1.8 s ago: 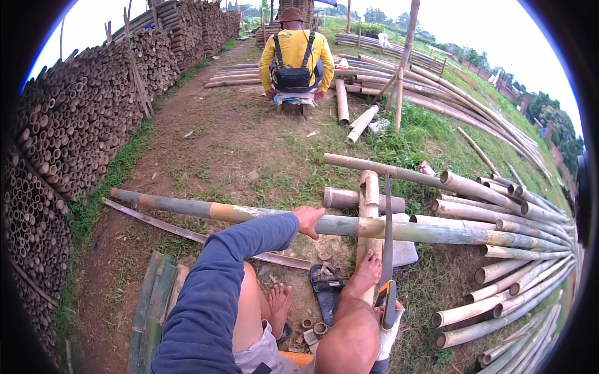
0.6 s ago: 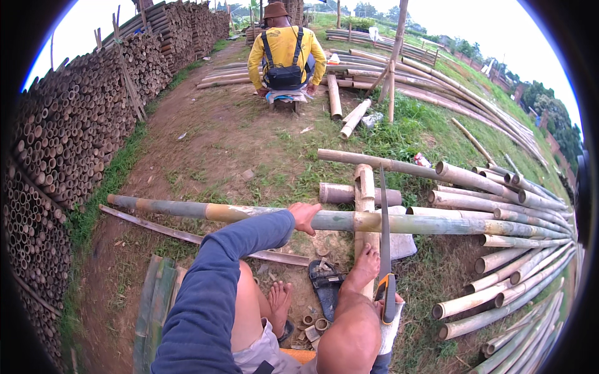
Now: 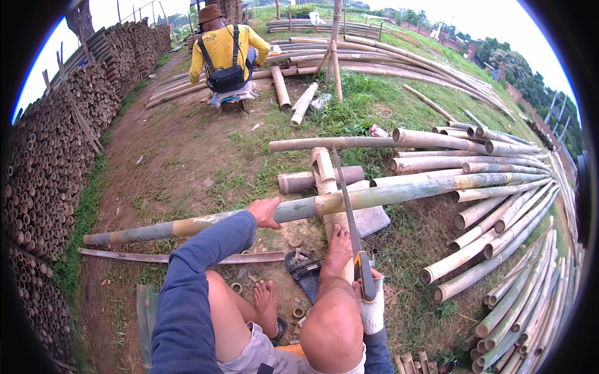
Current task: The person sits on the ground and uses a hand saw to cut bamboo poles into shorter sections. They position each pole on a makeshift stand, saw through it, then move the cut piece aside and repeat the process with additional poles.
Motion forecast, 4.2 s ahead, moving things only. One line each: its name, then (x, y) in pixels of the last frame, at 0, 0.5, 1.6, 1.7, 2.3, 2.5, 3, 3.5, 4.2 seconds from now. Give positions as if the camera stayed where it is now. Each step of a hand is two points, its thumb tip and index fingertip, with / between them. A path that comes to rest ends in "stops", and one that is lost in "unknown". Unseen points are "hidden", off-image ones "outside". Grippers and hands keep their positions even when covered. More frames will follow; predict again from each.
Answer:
hand saw with black and orange handle: (354, 236) (353, 236) (352, 242) (352, 242) (353, 234) (352, 235) (358, 248) stops
long green bamboo pole: (304, 208) (305, 208) (318, 208) (319, 208) (339, 201) (340, 200) (345, 200) (341, 198) (339, 198)
left hand: (280, 228)/(280, 204) (279, 229)/(279, 204) (278, 232)/(277, 206) (277, 231)/(277, 206) (318, 226)/(312, 195) (318, 222)/(313, 195) (321, 219)/(316, 195) stops
right hand: (354, 283)/(364, 271) (353, 285)/(363, 271) (350, 286)/(364, 272) (347, 286)/(361, 272) (346, 286)/(360, 268) (347, 284)/(361, 268) (352, 297)/(365, 279) (354, 301)/(368, 282) (357, 299)/(372, 281)

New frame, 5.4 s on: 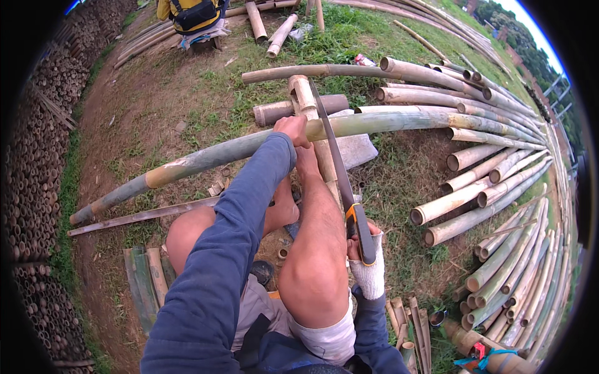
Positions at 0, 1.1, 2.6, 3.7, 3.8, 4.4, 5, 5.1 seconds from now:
hand saw with black and orange handle: (343, 182) (343, 192) (346, 222) (348, 237) (349, 235) (350, 231) (347, 231) (346, 208)
right hand: (350, 242)/(362, 222) (341, 246)/(358, 228) (347, 274)/(363, 252) (347, 277)/(362, 258) (348, 281)/(364, 263) (348, 293)/(364, 275) (348, 284)/(363, 265) (347, 261)/(361, 242)

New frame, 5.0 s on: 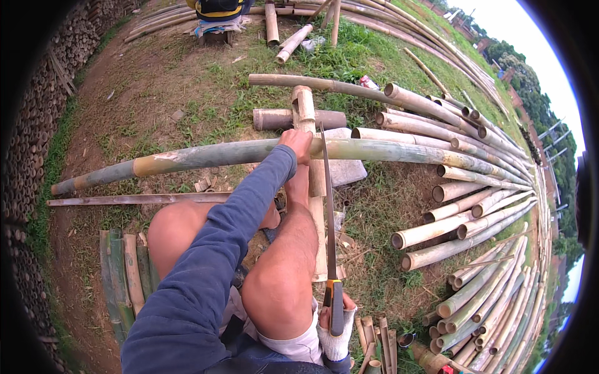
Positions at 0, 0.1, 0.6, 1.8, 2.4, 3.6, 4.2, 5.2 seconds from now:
hand saw with black and orange handle: (331, 247) (333, 224) (329, 248) (332, 243) (333, 232) (333, 190) (333, 190) (333, 201)
left hand: (305, 159)/(303, 144) (305, 158)/(303, 142) (303, 161)/(300, 142) (304, 157)/(304, 145) (306, 161)/(305, 143) (308, 162)/(317, 133) stops
right hand: (326, 298)/(343, 282) (327, 275)/(344, 259) (323, 304)/(338, 285) (326, 296)/(342, 280) (327, 286)/(342, 270) (328, 242)/(343, 232) (327, 238)/(342, 225) (327, 253)/(340, 237)

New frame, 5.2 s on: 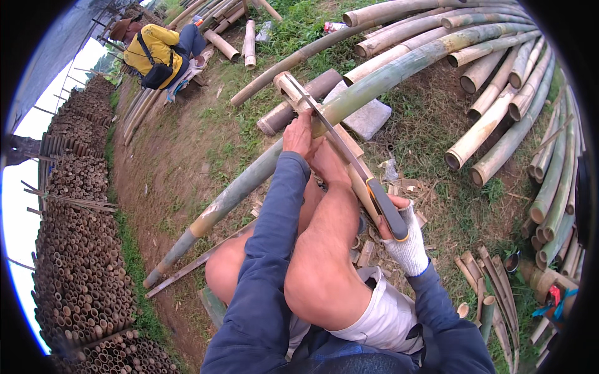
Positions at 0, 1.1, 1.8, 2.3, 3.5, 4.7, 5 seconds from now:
hand saw with black and orange handle: (354, 164) (366, 184) (332, 134) (361, 176) (363, 172) (345, 154) (340, 150)
left hand: (321, 139)/(311, 111) (322, 139)/(310, 110) (324, 137)/(310, 110) (324, 139)/(309, 120) (319, 135)/(311, 123) (320, 138)/(309, 123) (320, 139)/(307, 116)
right hand: (375, 217)/(380, 195) (386, 232)/(390, 209) (359, 187)/(362, 160) (384, 232)/(390, 205) (388, 225)/(393, 202) (370, 210)/(375, 182) (366, 211)/(370, 181)

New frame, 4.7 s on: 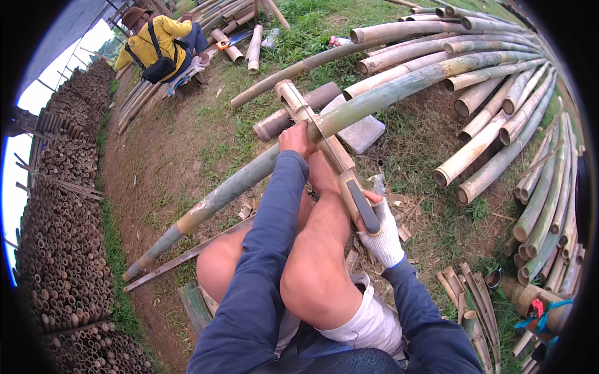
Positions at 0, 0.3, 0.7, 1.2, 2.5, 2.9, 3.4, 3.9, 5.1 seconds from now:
hand saw with black and orange handle: (339, 164) (335, 160) (327, 147) (345, 179) (335, 156) (338, 162) (336, 162) (349, 183) (351, 196)
left hand: (315, 147)/(305, 131) (315, 148)/(304, 124) (315, 148)/(305, 125) (316, 150)/(306, 124) (319, 149)/(308, 131) (322, 154)/(310, 133) stops
right hand: (358, 219)/(365, 192) (355, 219)/(360, 191) (344, 195)/(350, 168) (364, 239)/(370, 212) (353, 202)/(361, 177) (364, 220)/(375, 194) (359, 219)/(374, 185) (371, 242)/(383, 214) (371, 256)/(377, 231)

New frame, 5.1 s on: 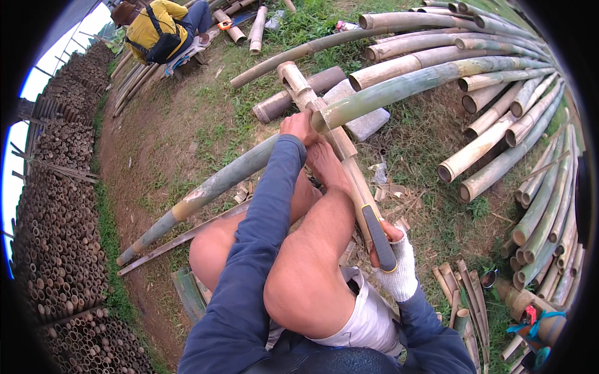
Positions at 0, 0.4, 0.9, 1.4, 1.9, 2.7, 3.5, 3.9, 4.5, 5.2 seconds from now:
hand saw with black and orange handle: (353, 185) (359, 191) (353, 174) (329, 126) (322, 115) (352, 179) (345, 156) (362, 192) (357, 181) (370, 209)
right hand: (371, 249)/(378, 223) (377, 257)/(386, 232) (371, 232)/(378, 204) (347, 175)/(352, 148) (341, 167)/(345, 136) (372, 237)/(377, 209) (357, 222)/(365, 187) (380, 262)/(389, 232) (367, 240)/(375, 206) (377, 270)/(388, 237)

